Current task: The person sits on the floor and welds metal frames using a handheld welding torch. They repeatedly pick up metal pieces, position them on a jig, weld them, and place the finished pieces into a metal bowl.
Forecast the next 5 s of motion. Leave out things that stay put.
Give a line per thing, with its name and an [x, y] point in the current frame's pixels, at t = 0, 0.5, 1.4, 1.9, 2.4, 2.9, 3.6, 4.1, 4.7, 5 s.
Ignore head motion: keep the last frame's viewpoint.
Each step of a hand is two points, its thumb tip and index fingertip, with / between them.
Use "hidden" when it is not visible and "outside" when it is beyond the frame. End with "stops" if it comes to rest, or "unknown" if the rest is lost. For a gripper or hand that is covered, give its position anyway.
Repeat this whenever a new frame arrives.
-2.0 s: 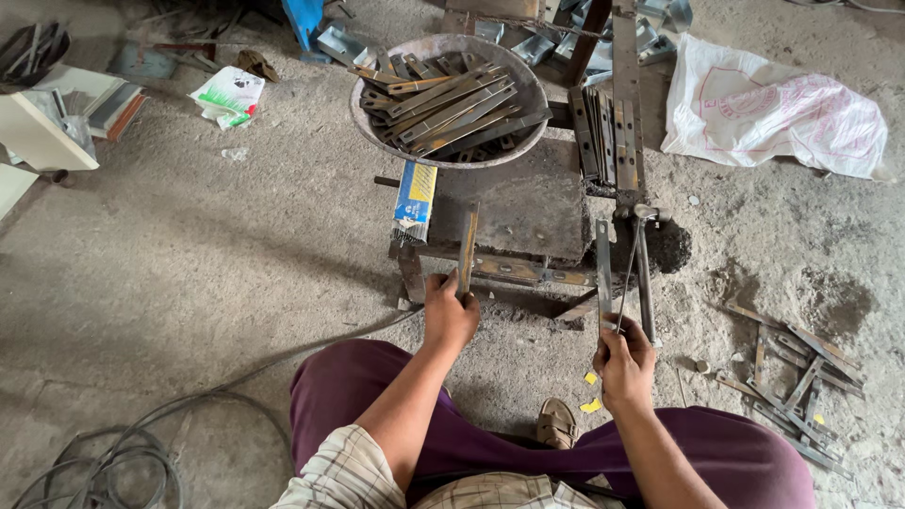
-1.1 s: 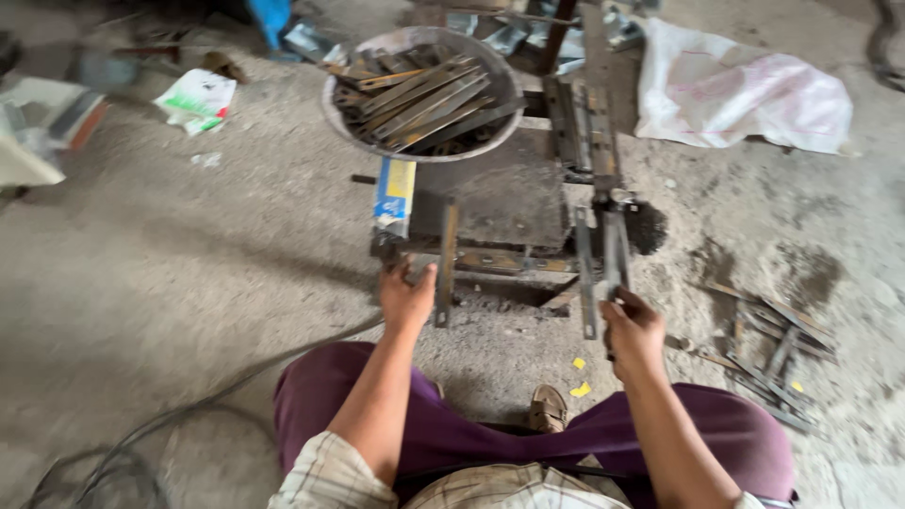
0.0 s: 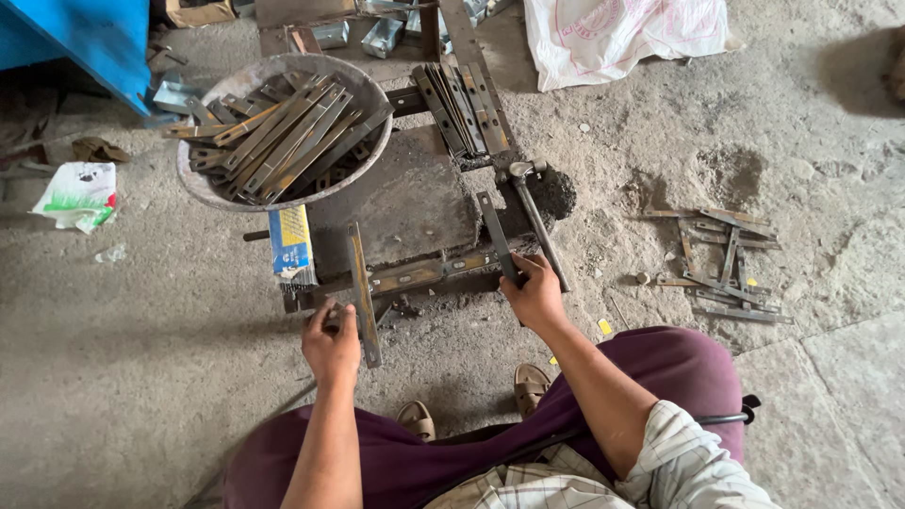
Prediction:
flat metal crossbar strip: hidden hidden hidden hidden [476, 125] [491, 120] [471, 118] [547, 323] [464, 286] [431, 267]
left hand: [352, 309]/[338, 302] [354, 309]/[339, 301] [340, 310]/[326, 303] [343, 290]/[334, 279] [495, 169]/[481, 169] [508, 162]/[506, 169] [437, 142]/[433, 138] [496, 368]/[496, 349] [448, 304]/[460, 282] [427, 277]/[432, 256]
right hand: [504, 281]/[514, 256] [507, 279]/[516, 256] [521, 278]/[535, 270] [545, 295]/[551, 295] [538, 292]/[534, 292] [540, 291]/[537, 290] [556, 268]/[543, 267] [620, 242]/[595, 278] [618, 257]/[580, 256] [608, 251]/[581, 255]

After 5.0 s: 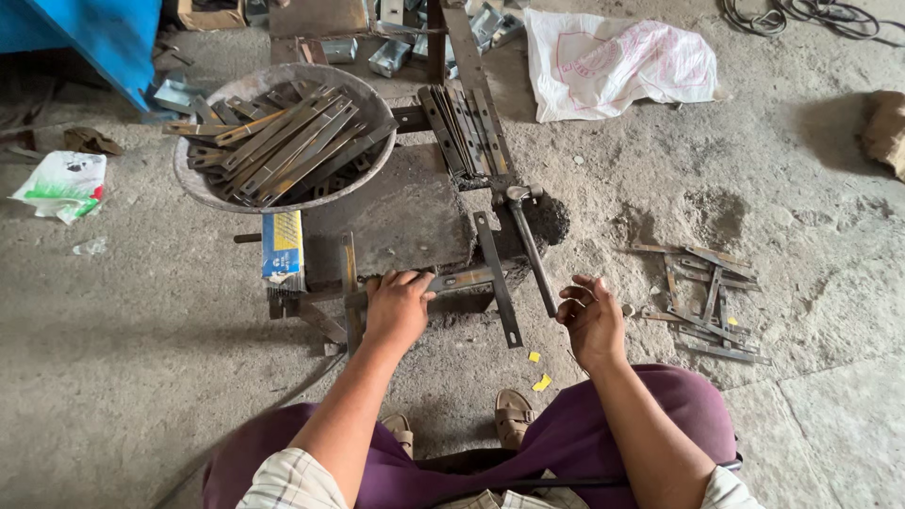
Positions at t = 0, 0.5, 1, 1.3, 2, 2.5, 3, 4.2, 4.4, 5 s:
black welding torch (electrode holder): hidden hidden hidden hidden hidden hidden hidden [641, 365] [627, 365] [622, 365]
left hand: [424, 296]/[430, 275] [425, 295]/[431, 274] [443, 295]/[443, 270] [386, 304]/[385, 256] [377, 309]/[380, 259] [379, 310]/[378, 260] [417, 321]/[415, 270] [427, 318]/[420, 280] stops
right hand: [602, 280]/[575, 283] [597, 282]/[573, 281] [601, 280]/[585, 282] [538, 294]/[540, 282] [499, 285]/[470, 254] [482, 294]/[477, 237] [760, 414]/[791, 406] [602, 388]/[644, 358] [589, 390]/[635, 355] [585, 391]/[630, 353]

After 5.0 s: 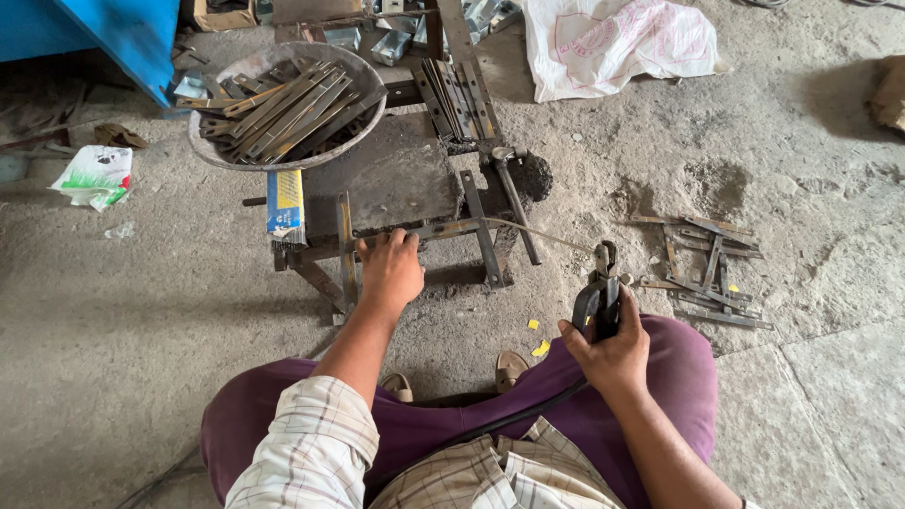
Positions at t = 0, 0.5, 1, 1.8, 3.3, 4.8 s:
flat metal crossbar strip: [416, 235] [415, 234] [416, 230] [416, 230] [416, 230] [437, 233]
black welding torch (electrode holder): [598, 300] [598, 300] [601, 298] [606, 294] [606, 290] [293, 381]
left hand: [419, 269]/[412, 238] [417, 269]/[412, 241] [413, 263]/[413, 242] [414, 262]/[412, 238] [418, 265]/[411, 238] [446, 271]/[435, 233]
right hand: [563, 324]/[606, 290] [563, 326]/[601, 293] [566, 323]/[596, 293] [574, 321]/[601, 292] [576, 315]/[597, 286] [314, 396]/[303, 379]

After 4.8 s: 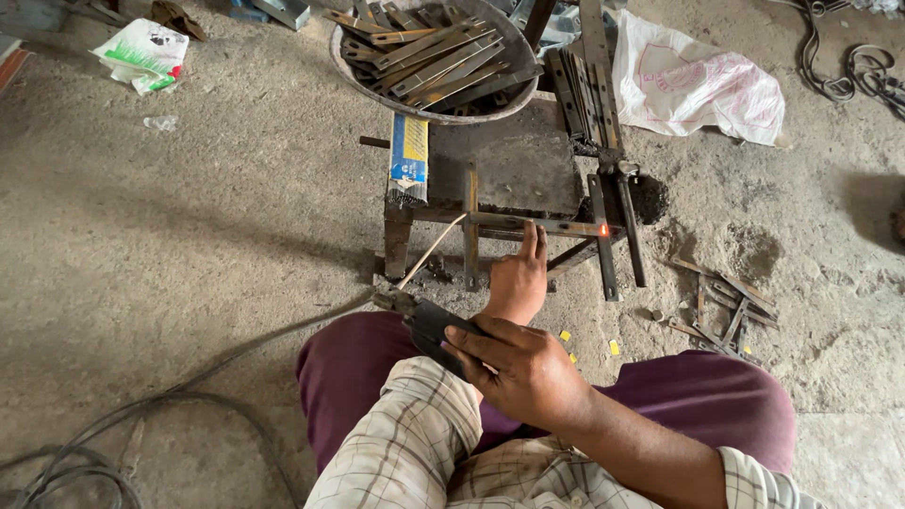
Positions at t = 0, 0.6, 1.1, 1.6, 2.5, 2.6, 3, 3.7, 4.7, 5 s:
rusty flat metal strip with holes: [471, 226] [471, 226] [471, 226] [471, 226] [471, 226] [471, 226] [471, 226] hidden [525, 121] [525, 122]
dark flat metal strip with holes: [602, 236] [602, 236] [602, 236] [602, 236] [602, 236] [602, 236] [602, 236] hidden [560, 236] [559, 237]
flat metal crossbar strip: [536, 225] [535, 223] [535, 221] [536, 219] [523, 217] [522, 218] [509, 226] [536, 178] [524, 161] [523, 162]
black welding torch (electrode holder): [438, 332] [427, 322] [437, 313] [445, 311] [570, 260] [660, 226] [712, 305] [694, 288] [654, 292] [651, 294]
left hand: [532, 264]/[535, 225] [530, 266]/[534, 225] [530, 266]/[532, 223] [530, 266]/[532, 223] [518, 260]/[520, 218] [517, 262]/[520, 221] [519, 232]/[515, 228] [543, 190]/[540, 185] [533, 184]/[529, 171] [532, 185]/[530, 174]
right hand: [456, 353]/[451, 334] [453, 346]/[444, 329] [458, 340]/[454, 317] [470, 334]/[463, 308] [554, 271]/[575, 242] [658, 255]/[682, 219] [753, 299]/[703, 297] [672, 299]/[709, 277] [624, 320]/[670, 279] [622, 321]/[668, 281]

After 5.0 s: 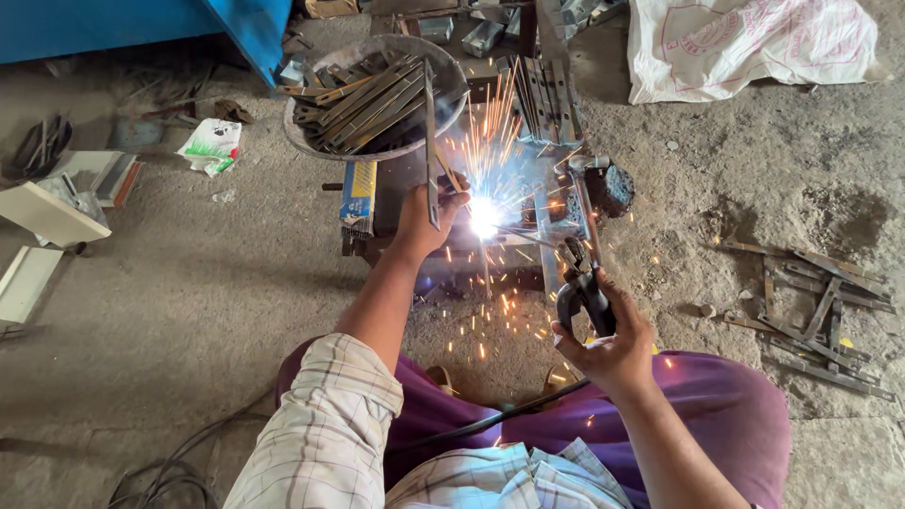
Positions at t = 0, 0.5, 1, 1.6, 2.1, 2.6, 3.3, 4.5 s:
rusty flat metal strip with holes: [431, 144] [430, 142] [439, 142] [441, 141] [445, 126] [377, 160] [431, 139] [442, 135]
flat metal crossbar strip: [452, 178] [451, 176] [457, 179] [458, 179] [447, 190] [431, 195] [452, 183] [462, 182]
black welding torch (electrode holder): [584, 294] [571, 301] [569, 302] [575, 297] [670, 282] [604, 296] [581, 300] [581, 295]
left hand: [466, 198]/[464, 187] [464, 196]/[462, 186] [468, 197]/[466, 185] [471, 197]/[468, 189] [464, 196]/[459, 189] [449, 212]/[447, 215] [476, 200]/[472, 202] [483, 204]/[478, 205]
right hand: [559, 326]/[598, 278] [549, 335]/[586, 277] [545, 336]/[583, 278] [551, 330]/[592, 274] [645, 288]/[701, 265] [573, 319]/[621, 269] [555, 327]/[599, 273] [556, 324]/[597, 267]

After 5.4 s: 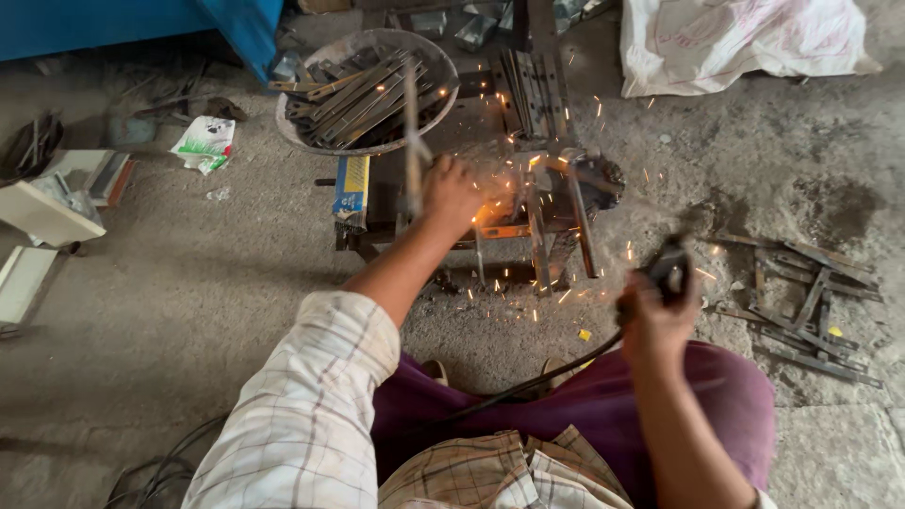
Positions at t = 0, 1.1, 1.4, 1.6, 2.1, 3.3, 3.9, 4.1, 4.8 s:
rusty flat metal strip with holes: [413, 134] [858, 331] [858, 331] [858, 331] hidden hidden hidden hidden hidden
dark flat metal strip with holes: [478, 243] outside outside hidden hidden hidden hidden hidden hidden
flat metal crossbar strip: [444, 181] [848, 281] [848, 281] [848, 281] hidden hidden hidden hidden hidden
black welding torch (electrode holder): [662, 273] outside hidden hidden hidden hidden hidden hidden hidden
flat metal strip with holes: hidden hidden hidden hidden hidden [442, 85] [489, 234] [481, 258] [445, 259]
flat metal strip with holes: hidden hidden hidden hidden hidden [446, 86] [492, 234] [484, 260] [498, 266]
left hand: [458, 202]/[464, 193] [772, 284]/[788, 252] [575, 312]/[578, 294] [518, 311]/[517, 294] [519, 320]/[523, 306] [485, 268]/[484, 261] [489, 290]/[495, 285] [482, 297]/[480, 292] [454, 296]/[449, 283]
right hand: [630, 276]/[671, 244] [824, 481]/outside outside/[893, 485] [888, 373]/[879, 407] [460, 237]/[472, 229] [440, 98]/[442, 89] [482, 268]/[489, 262] [487, 289]/[489, 283] [495, 279]/[491, 277]

